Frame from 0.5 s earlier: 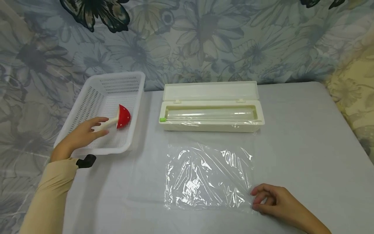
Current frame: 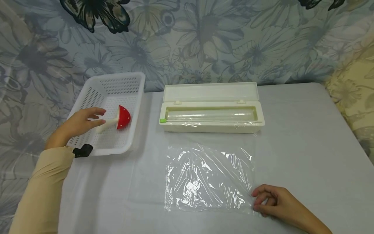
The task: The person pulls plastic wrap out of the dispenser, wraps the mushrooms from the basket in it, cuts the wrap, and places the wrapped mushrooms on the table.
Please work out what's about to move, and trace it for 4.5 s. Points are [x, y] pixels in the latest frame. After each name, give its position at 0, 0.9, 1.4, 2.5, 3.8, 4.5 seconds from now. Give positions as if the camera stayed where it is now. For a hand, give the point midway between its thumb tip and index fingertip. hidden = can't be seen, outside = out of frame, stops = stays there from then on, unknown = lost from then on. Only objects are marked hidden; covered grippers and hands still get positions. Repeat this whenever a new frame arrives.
red-capped toy mushroom: [119, 120] [120, 119] [120, 120] [116, 106] [182, 140] [209, 158]
left hand: [110, 117] [118, 120] [119, 123] [115, 109] [179, 143] [207, 159]

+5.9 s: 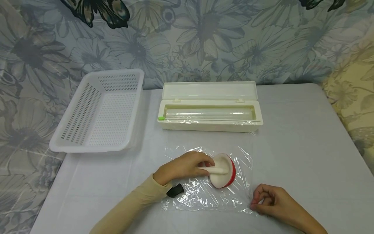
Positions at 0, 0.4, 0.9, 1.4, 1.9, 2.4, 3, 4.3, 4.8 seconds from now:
red-capped toy mushroom: [217, 171] [217, 171] [217, 171] [217, 171] [217, 171] [217, 171] [216, 168] [215, 163] [217, 163]
clear plastic wrap sheet: [208, 178] [208, 178] [208, 178] [207, 177] [208, 168] [208, 164] [209, 160] [208, 156] [208, 156]
left hand: [217, 172] [208, 168] [187, 190] [173, 206] [174, 198] [173, 187] [175, 170] [199, 152] [201, 160]
right hand: [261, 206] [260, 206] [259, 211] [256, 207] [259, 210] [258, 200] [255, 176] [234, 151] [237, 150]

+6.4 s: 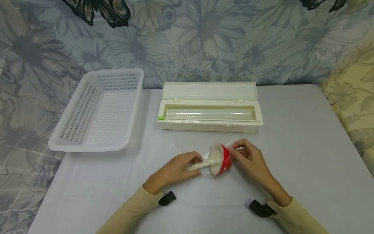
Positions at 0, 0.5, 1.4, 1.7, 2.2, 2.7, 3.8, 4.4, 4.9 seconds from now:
red-capped toy mushroom: [216, 161] [215, 165] [216, 161] [216, 160] [215, 161] [218, 162] [216, 161] [220, 172] [220, 172]
left hand: [206, 168] [203, 167] [210, 163] [210, 162] [210, 160] [217, 168] [202, 153] [171, 122] [201, 161]
right hand: [236, 150] [231, 153] [234, 148] [236, 146] [231, 148] [230, 150] [232, 147] [244, 127] [249, 165]

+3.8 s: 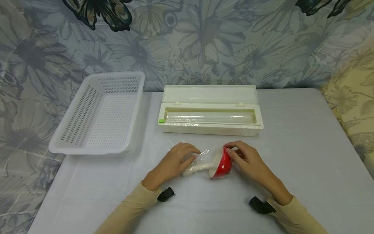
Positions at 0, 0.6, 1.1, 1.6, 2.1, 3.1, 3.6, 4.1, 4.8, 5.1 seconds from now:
red-capped toy mushroom: [216, 164] [220, 176] [220, 176] [218, 169] [218, 161] [217, 161] [218, 167] [218, 171] stops
left hand: [202, 156] [171, 125] [201, 164] [211, 171] [211, 160] [212, 167] [213, 169] [208, 166] [171, 122] [175, 123]
right hand: [232, 150] [244, 130] [249, 168] [242, 168] [237, 154] [234, 154] [241, 152] [252, 131] [244, 127] [243, 127]

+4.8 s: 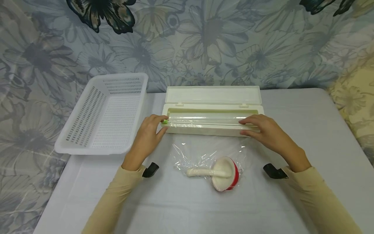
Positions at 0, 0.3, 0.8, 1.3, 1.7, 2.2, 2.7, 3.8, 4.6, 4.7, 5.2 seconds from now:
right hand: [247, 129] [246, 129] [246, 129] [234, 128] [232, 128] [232, 128] [233, 128] [234, 128] [234, 129] [234, 128] [223, 126]

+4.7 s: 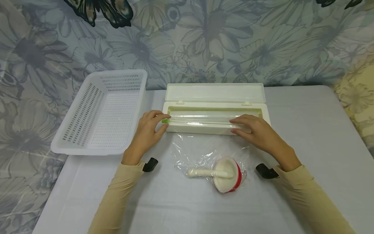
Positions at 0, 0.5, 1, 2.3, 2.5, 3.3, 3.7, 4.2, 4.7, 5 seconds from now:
green slide cutter: [165, 121] [165, 120] [165, 120] [173, 122] [173, 122] [174, 122] [178, 121] [182, 122] [176, 122] hidden
left hand: [173, 122] [177, 123] [174, 120] [178, 122] [178, 122] [179, 122] [183, 122] [186, 122] [181, 122] [177, 122]
right hand: [237, 128] [226, 125] [201, 125] stops

